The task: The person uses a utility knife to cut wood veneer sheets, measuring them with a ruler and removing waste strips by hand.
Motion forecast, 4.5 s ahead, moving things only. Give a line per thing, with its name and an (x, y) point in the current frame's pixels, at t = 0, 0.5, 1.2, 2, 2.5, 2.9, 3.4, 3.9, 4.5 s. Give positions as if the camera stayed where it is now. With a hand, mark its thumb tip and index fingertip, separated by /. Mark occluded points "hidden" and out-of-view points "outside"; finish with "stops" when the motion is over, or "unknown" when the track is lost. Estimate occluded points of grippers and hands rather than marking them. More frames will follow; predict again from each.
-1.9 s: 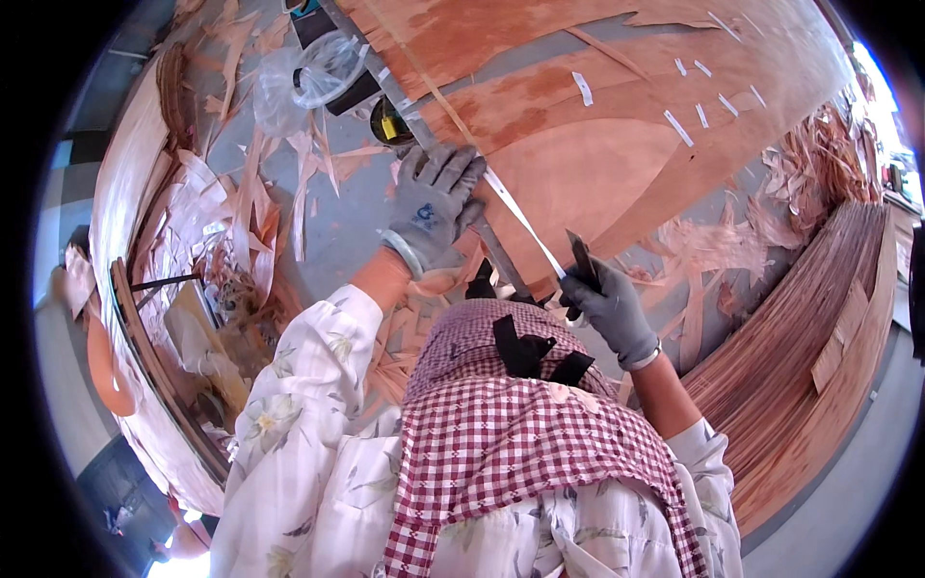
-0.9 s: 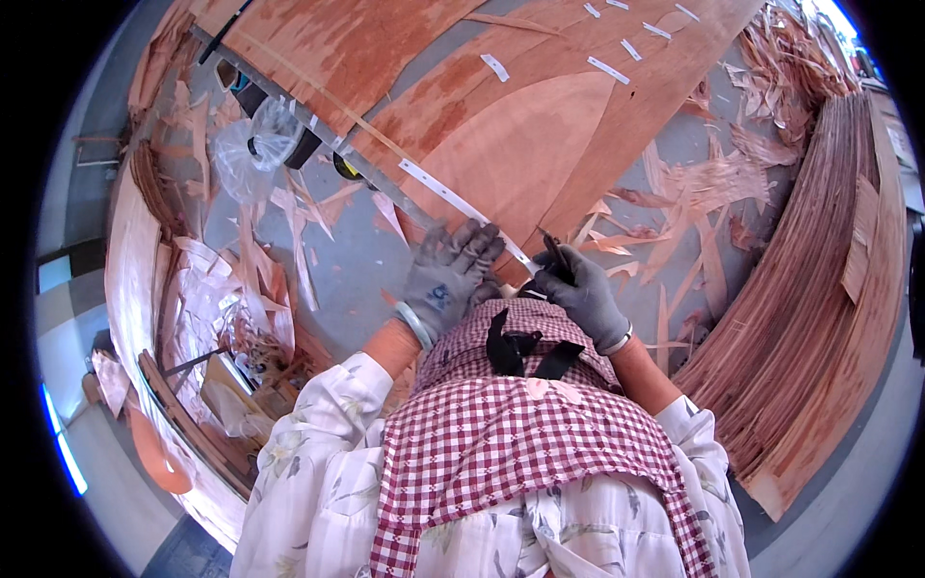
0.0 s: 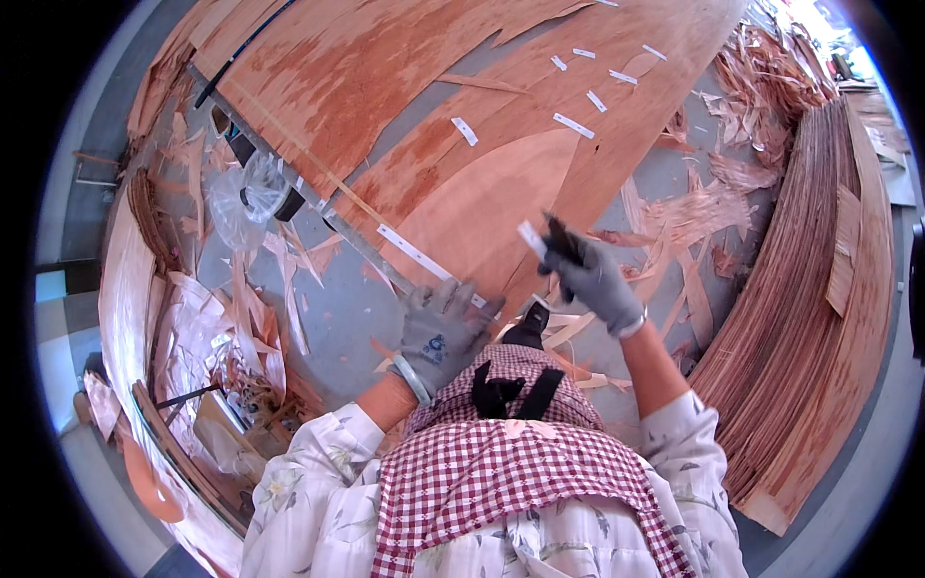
black utility knife: (561, 240) (562, 244) (487, 169) (666, 308) (752, 382) (710, 350) (777, 253) (816, 192) (818, 126)
short white tape piece: (532, 240) (549, 254) (533, 229) (533, 229) (533, 229) (533, 229) (533, 229) hidden hidden
left hand: (488, 337)/(498, 297) (536, 268)/(545, 226) (478, 219)/(474, 179) (463, 209)/(464, 172) (417, 209)/(417, 171) (417, 219)/(415, 178) (724, 154)/(732, 157) (755, 128)/(752, 124) (764, 63)/(761, 62)
right hand: (548, 260)/(544, 243) (556, 273)/(557, 270) (492, 189)/(501, 192) (651, 326)/(650, 297) (744, 394)/(742, 378) (709, 365)/(695, 350) (779, 260)/(764, 248) (821, 196)/(807, 187) (821, 129)/(815, 127)

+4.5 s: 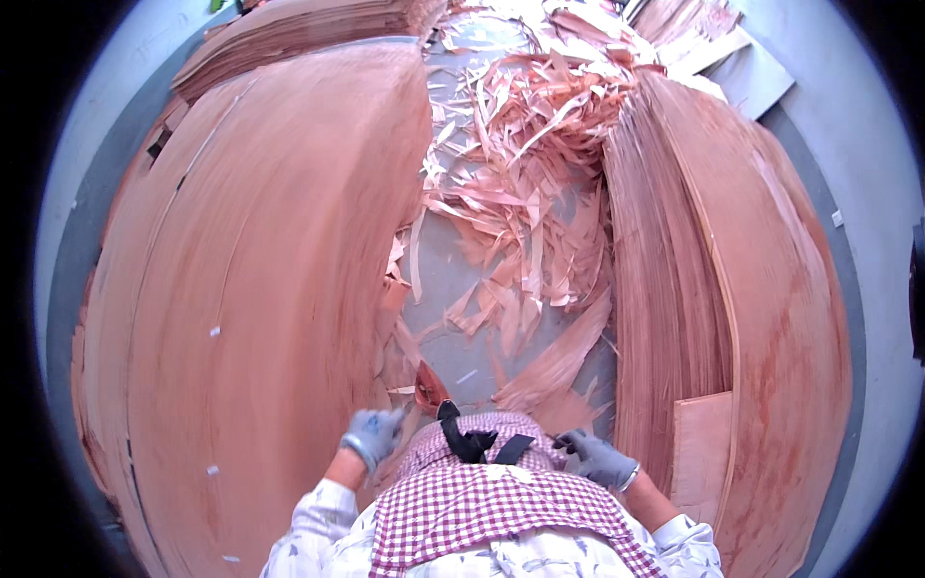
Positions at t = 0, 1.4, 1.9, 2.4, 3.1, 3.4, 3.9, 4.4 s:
black utility knife: (565, 439) (556, 169) (535, 205) (536, 180) (596, 139) (559, 117) (513, 106) (545, 120)
small veneer offcut: hidden hidden (535, 217) (536, 198) (590, 185) (560, 155) (523, 133) (497, 113)
left hand: (400, 430)/(399, 420) (357, 91)/(350, 83) unknown
right hand: (558, 474)/(558, 444) (548, 168)/(546, 175) (528, 206)/(526, 205) (528, 184)/(526, 184) (584, 141)/(581, 148) (548, 114)/(553, 120) (508, 105)/(506, 108) (537, 119)/(534, 128)

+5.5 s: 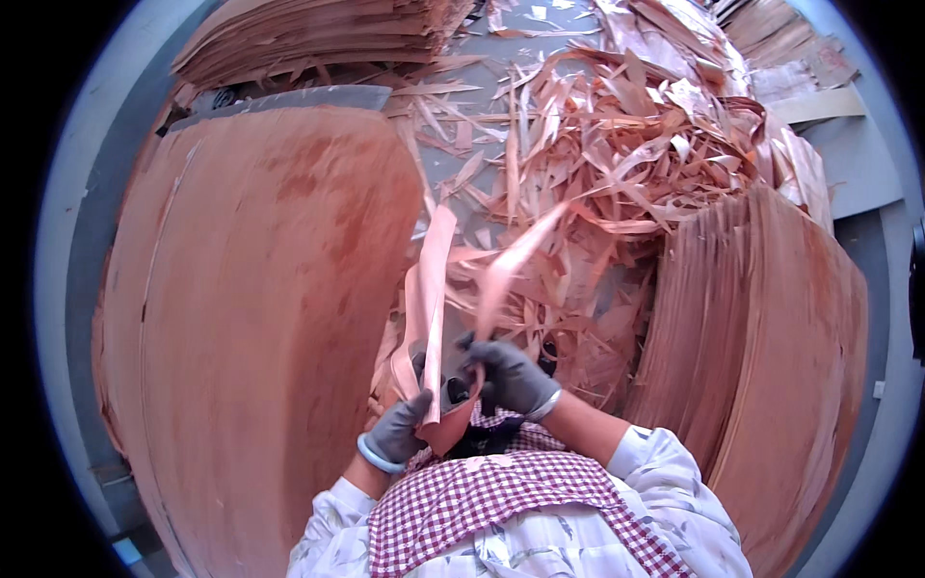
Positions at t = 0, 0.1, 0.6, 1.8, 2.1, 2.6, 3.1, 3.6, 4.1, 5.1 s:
black utility knife: (470, 351) (467, 352) (601, 365) (644, 337) (639, 259) (643, 205) (651, 202) (687, 147) (660, 91) (686, 60)
small veneer offcut: (431, 321) (423, 334) (302, 252) (284, 382) hidden hidden hidden hidden hidden hidden
narrow veneer strip: (503, 275) (471, 257) (602, 279) hidden hidden hidden hidden hidden hidden hidden
left hand: (420, 387)/(438, 380) (414, 386)/(421, 371) (211, 313)/(203, 269) (207, 286)/(208, 277) (517, 36)/(536, 19) outside (577, 16)/(582, 14) (612, 17)/(610, 18) outside outside
right hand: (474, 348)/(457, 344) (455, 362)/(442, 357) (597, 348)/(592, 348) (633, 340)/(630, 343) (634, 270)/(632, 274) (636, 215)/(634, 219) (641, 202)/(638, 204) (679, 148)/(677, 149) (653, 89)/(651, 92) (681, 60)/(679, 59)

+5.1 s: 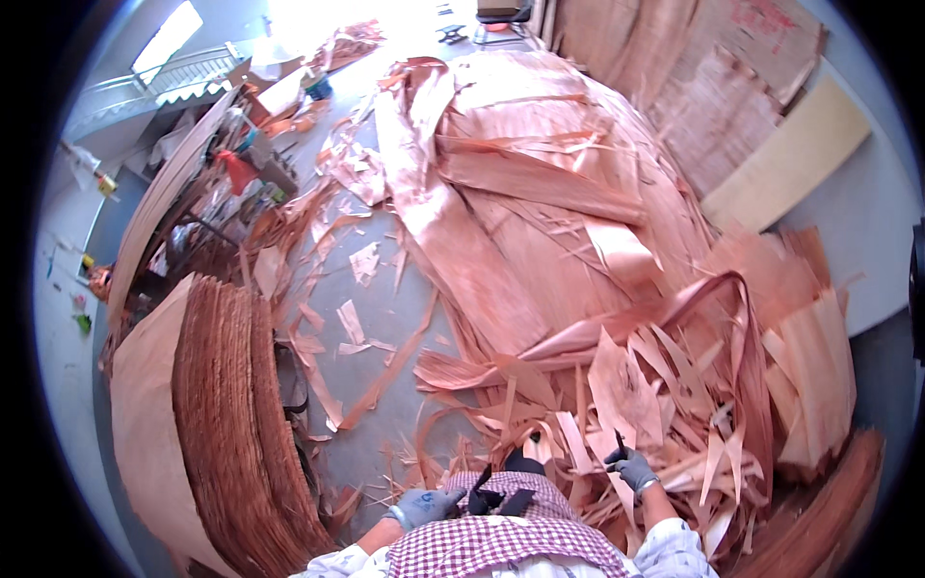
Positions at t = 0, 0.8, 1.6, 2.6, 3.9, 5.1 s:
black utility knife: (622, 447) (581, 445) (546, 338) (566, 360) hidden hidden
long veneer sheet: (441, 231) (441, 231) (483, 289) (460, 273) (508, 301) outside
left hand: (457, 516)/(460, 499) (470, 457)/(474, 441) (460, 437)/(465, 420) (462, 357)/(467, 357) (373, 268)/(425, 262) outside
right hand: (612, 468)/(609, 462) (585, 452)/(581, 452) (531, 343)/(531, 339) (539, 370)/(537, 367) (701, 517)/(720, 497) unknown

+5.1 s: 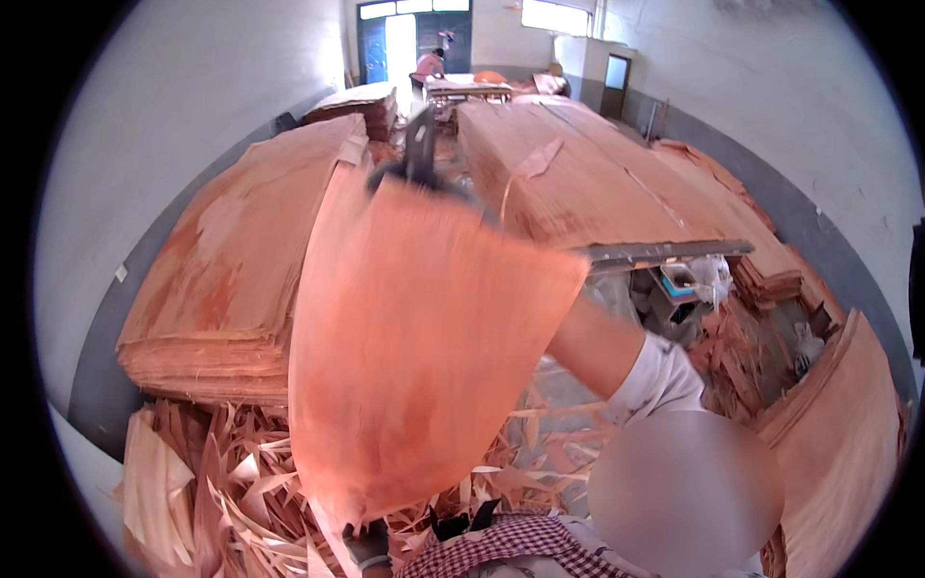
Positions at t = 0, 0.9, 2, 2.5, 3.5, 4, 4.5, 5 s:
black utility knife: (421, 144) (660, 63) (444, 129) (438, 97) (506, 51) (538, 42) (494, 100) (507, 102)
long veneer sheet: (397, 361) (487, 107) (426, 98) (419, 75) (463, 67) (486, 76) (489, 94) (495, 92)
left hand: (351, 518)/(361, 506) (331, 181)/(333, 175) (401, 106)/(401, 105) (416, 92)/(414, 91) (444, 117)/(445, 118) (475, 93)/(475, 98) (488, 106)/(484, 110) (497, 109)/(498, 106)
right hand: (481, 177)/(460, 160) (644, 88)/(644, 87) (443, 131)/(437, 132) (432, 98)/(429, 100) (504, 56)/(506, 51) (537, 47)/(537, 46) (497, 100)/(496, 99) (504, 102)/(505, 104)

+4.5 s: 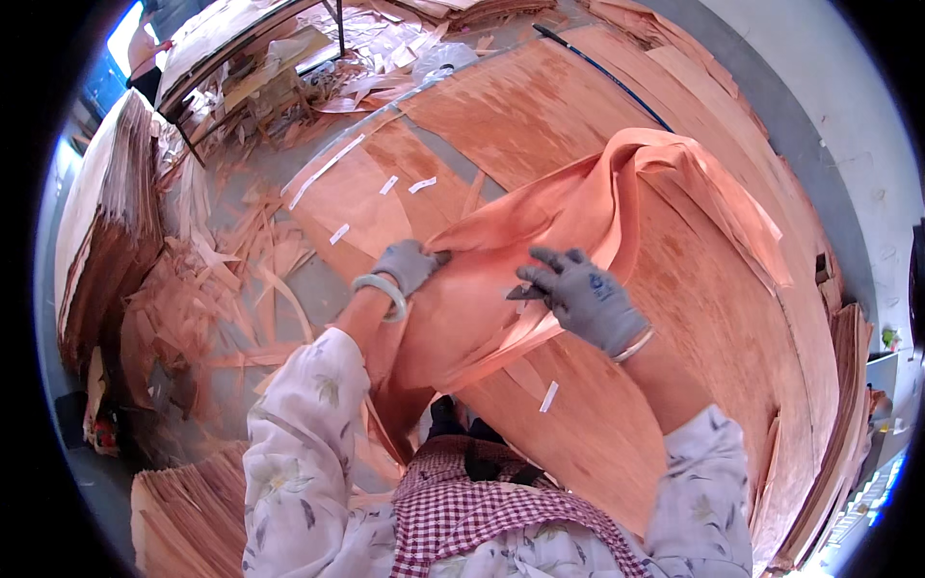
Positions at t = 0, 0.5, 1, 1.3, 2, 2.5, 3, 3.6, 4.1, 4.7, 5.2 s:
black utility knife: (529, 292) (574, 245) (504, 205) (554, 270) (509, 213) (564, 277) (516, 216) (610, 213) (570, 267) (560, 283) (534, 231)
long veneer sheet: (499, 275) (514, 232) (501, 249) (501, 249) (501, 249) (501, 249) (501, 249) (484, 262) (516, 227) (494, 241) (500, 230)
left hand: (446, 256)/(421, 262) (494, 251)/(477, 215) (495, 249)/(488, 216) (490, 249)/(483, 218) (481, 261)/(484, 229) (476, 262)/(482, 234) (480, 267)/(487, 247) (465, 265)/(466, 219) (484, 272)/(501, 239) (499, 263)/(494, 240) (502, 276)/(506, 251)
right hand: (555, 294)/(536, 280) (575, 268)/(564, 253) (513, 223)/(522, 225) (560, 284)/(570, 280) (521, 228)/(530, 230) (575, 294)/(582, 291) (527, 236)/(533, 236) (607, 208)/(595, 221) (577, 287)/(579, 290) (567, 299)/(578, 297) (542, 256)/(552, 254)

